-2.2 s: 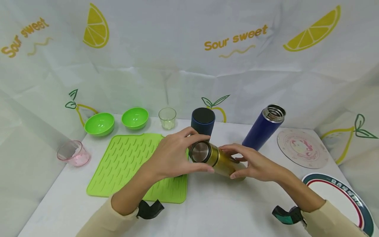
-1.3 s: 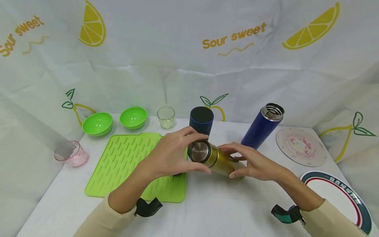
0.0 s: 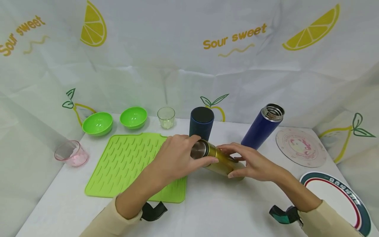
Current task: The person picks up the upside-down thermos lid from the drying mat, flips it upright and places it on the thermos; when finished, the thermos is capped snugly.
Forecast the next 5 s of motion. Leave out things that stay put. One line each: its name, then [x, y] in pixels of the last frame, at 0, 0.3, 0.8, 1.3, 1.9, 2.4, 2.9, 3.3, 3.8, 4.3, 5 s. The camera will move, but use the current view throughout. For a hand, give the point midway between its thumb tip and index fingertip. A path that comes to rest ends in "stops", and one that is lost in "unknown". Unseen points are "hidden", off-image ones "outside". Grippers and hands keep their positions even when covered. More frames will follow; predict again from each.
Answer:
gold thermos body: [226, 164] [226, 164] [226, 165] [227, 164] [229, 154] [229, 144] [231, 140] [232, 141] [232, 141] [232, 141] [236, 137]
gold lid with steel top: [203, 151] [203, 151] [205, 155] [209, 151] [225, 133] [235, 124] [241, 120] stops
blue lid with black top: [177, 172] [177, 172] [177, 172] [177, 172] [177, 172] [177, 172] [177, 172] [177, 172] [175, 164] [175, 165] [187, 163]
left hand: [212, 153] [214, 153] [214, 162] [216, 156] [185, 168] [175, 161] [177, 163] [180, 165] [181, 167] [181, 168] [191, 165]
right hand: [227, 163] [227, 162] [228, 164] [231, 162] [238, 151] [239, 143] [241, 141] [241, 141] [241, 141] [242, 142] [256, 149]

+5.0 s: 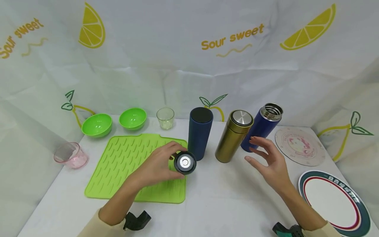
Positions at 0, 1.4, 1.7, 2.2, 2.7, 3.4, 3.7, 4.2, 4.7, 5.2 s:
blue lid with black top: [185, 163] [212, 159] [215, 158] [214, 156] [211, 153] [214, 154] [215, 157] [215, 156] [214, 154] [210, 156]
left hand: [190, 165] [213, 158] [214, 158] [210, 153] [208, 151] [211, 155] [210, 156] [209, 156] [212, 157] [212, 159]
right hand: [255, 148] [224, 160] [225, 160] [224, 159] [222, 161] [225, 157] [223, 157] [222, 159] [223, 159] [222, 163]

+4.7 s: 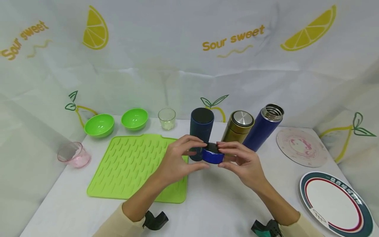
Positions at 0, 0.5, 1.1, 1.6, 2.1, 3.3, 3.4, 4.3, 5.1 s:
blue lid with black top: [213, 153] [210, 155] [212, 155] [210, 158] [204, 158] [199, 158] [199, 159] [200, 154] [211, 149]
bright blue thermos body: [262, 128] [262, 128] [262, 128] [262, 128] [262, 128] [262, 129] [262, 129] [264, 149] [245, 165]
left hand: [212, 157] [213, 159] [214, 162] [213, 165] [208, 165] [204, 166] [203, 166] [203, 162] [212, 157]
right hand: [224, 159] [222, 163] [222, 163] [221, 165] [238, 161] [271, 130] [271, 129] [275, 151] [255, 164]

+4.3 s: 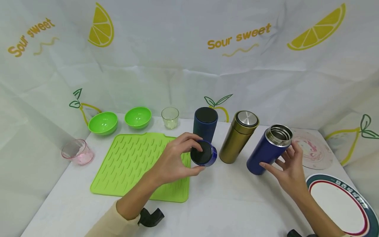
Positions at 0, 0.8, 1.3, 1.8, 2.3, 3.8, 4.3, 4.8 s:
blue lid with black top: [204, 153] [214, 149] [219, 152] [218, 153] [214, 153] [213, 154] [214, 154] [213, 159]
bright blue thermos body: [268, 150] [248, 166] [240, 172] [239, 172] [237, 173] stops
left hand: [206, 161] [216, 157] [221, 157] [221, 159] [215, 159] [219, 154] [220, 155] [219, 161]
right hand: [280, 152] [258, 165] [244, 166] [241, 165] [240, 165] [239, 166] stops

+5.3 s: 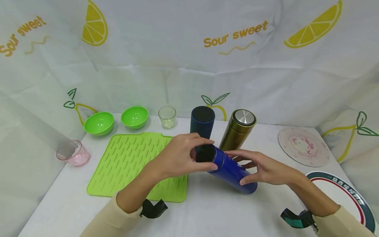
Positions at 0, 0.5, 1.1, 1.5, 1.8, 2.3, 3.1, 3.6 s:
left hand: [219, 158] [218, 158] [221, 160] [220, 160] [218, 168] [219, 157] [219, 162] [220, 161]

